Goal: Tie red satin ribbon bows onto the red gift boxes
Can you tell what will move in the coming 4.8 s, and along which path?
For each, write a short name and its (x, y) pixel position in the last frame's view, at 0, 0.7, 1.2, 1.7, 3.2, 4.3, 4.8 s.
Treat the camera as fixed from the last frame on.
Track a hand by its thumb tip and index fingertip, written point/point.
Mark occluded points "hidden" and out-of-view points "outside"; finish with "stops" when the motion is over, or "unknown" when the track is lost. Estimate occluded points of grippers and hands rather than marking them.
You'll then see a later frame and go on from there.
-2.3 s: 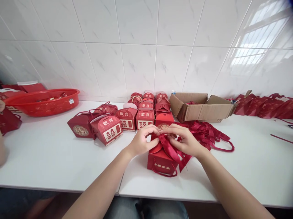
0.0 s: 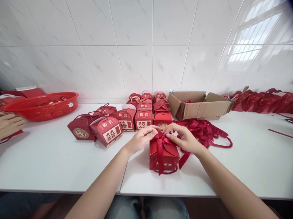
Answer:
red gift box with rope handle: (164, 157) (164, 157) (164, 157) (164, 156) (162, 158) (159, 154) (158, 156)
red satin ribbon: (160, 137) (161, 140) (163, 142) (164, 142) (165, 141) (162, 139) (154, 142)
left hand: (158, 131)/(158, 140) (160, 135)/(153, 141) (159, 132)/(152, 139) (161, 135)/(149, 139) (165, 142)/(147, 142) (162, 137)/(148, 140) (159, 138)/(154, 141)
right hand: (167, 135)/(166, 137) (172, 135)/(162, 140) (174, 139)/(167, 151) (176, 139)/(169, 147) (173, 132)/(172, 130) (173, 152)/(171, 158) (154, 157)/(147, 148)

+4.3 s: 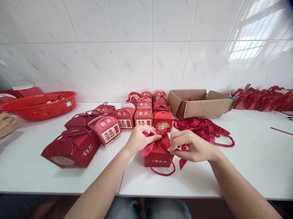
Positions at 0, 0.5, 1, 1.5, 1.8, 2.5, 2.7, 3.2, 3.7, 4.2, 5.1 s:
red gift box with rope handle: (159, 154) (158, 157) (157, 156) (158, 155) (159, 154) (158, 155) (159, 155) (162, 156) (161, 159) (164, 160) (161, 155)
red satin ribbon: (162, 139) (153, 142) (160, 140) (158, 140) (159, 136) (159, 137) (159, 137) (159, 139) (159, 141) (159, 143) (160, 137)
left hand: (162, 137)/(148, 140) (159, 138)/(154, 141) (163, 137)/(155, 141) (162, 137)/(156, 140) (156, 129)/(152, 137) (154, 128)/(148, 136) (156, 131)/(147, 137) (156, 134)/(146, 138) (156, 136)/(147, 139) (159, 138)/(149, 140) (156, 132)/(143, 135)
right hand: (174, 152)/(172, 158) (154, 158)/(146, 148) (163, 155)/(159, 159) (168, 153)/(158, 144) (170, 132)/(165, 121) (169, 135)/(171, 137) (166, 134)/(174, 135) (161, 138)/(161, 139) (161, 140)/(166, 144) (159, 142)/(171, 145) (169, 127)/(171, 136)

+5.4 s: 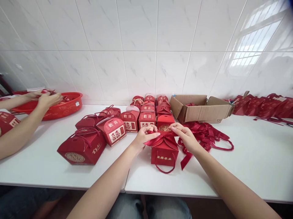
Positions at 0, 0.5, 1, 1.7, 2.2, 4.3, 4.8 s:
red gift box with rope handle: (164, 152) (162, 149) (158, 147) (257, 131) (254, 131) stops
red satin ribbon: (163, 136) (161, 133) (158, 133) (261, 121) (256, 121) stops
red gift box with rope handle: (82, 147) (82, 147) (82, 147) (82, 147) (82, 147) hidden (154, 143)
red satin ribbon: hidden hidden hidden hidden hidden (182, 126) (188, 90)
left hand: (160, 135)/(147, 135) (157, 133)/(149, 133) (142, 120)/(148, 127) (146, 122)/(150, 128) (152, 128)/(152, 134) unknown
right hand: (172, 128)/(171, 135) (173, 131)/(168, 129) (166, 159)/(164, 125) (242, 126)/(288, 128) (238, 126)/(273, 121) (184, 130)/(182, 130) (190, 87)/(186, 90)

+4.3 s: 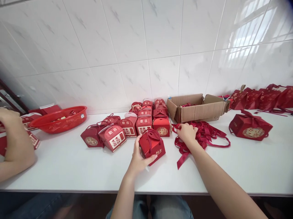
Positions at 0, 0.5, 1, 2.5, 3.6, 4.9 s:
red satin ribbon: (178, 128) (171, 96) (150, 115) (149, 122) (151, 132) (153, 133)
right hand: (179, 131)/(178, 131) (172, 94)/(170, 96) (152, 108)/(160, 115) (149, 124)/(157, 126) (155, 131)/(162, 131) (157, 128)/(163, 124)

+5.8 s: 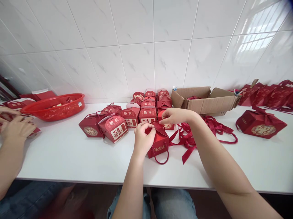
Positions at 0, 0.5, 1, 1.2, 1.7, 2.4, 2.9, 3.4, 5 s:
red satin ribbon: (157, 124) (153, 126) (122, 143) (133, 161) (146, 134) (188, 117) (160, 132) (160, 133) (138, 129)
left hand: (154, 129)/(155, 128) (148, 124)/(148, 124) (86, 140)/(96, 139) (99, 138)/(105, 137) (130, 132)/(131, 128) (144, 131)/(142, 129) (142, 131)/(139, 126) (144, 129)/(142, 124) (62, 130)/(73, 130)
right hand: (161, 125)/(168, 122) (162, 140)/(146, 118) (150, 118)/(136, 113) (145, 121)/(132, 130) (148, 126)/(156, 138) (179, 86)/(180, 91) (148, 126)/(155, 126) (145, 126)/(155, 125) (170, 130)/(165, 126)

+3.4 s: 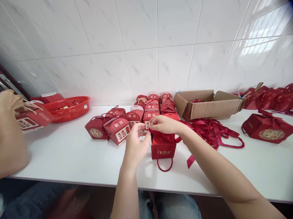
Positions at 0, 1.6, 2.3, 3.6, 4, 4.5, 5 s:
red satin ribbon: (165, 135) (144, 131) (149, 126) (168, 125) (160, 118) (150, 119) (147, 119)
left hand: (149, 131)/(147, 126) (78, 131)/(87, 131) (105, 113)/(95, 104) (132, 107)/(124, 104) (140, 109)/(134, 107) (147, 108)/(143, 111) (143, 108)/(142, 110)
right hand: (150, 128)/(160, 128) (175, 132)/(170, 129) (173, 109)/(171, 107) (177, 89)/(177, 94) (158, 103)/(156, 108) (149, 108)/(149, 109) (149, 106)/(147, 111)

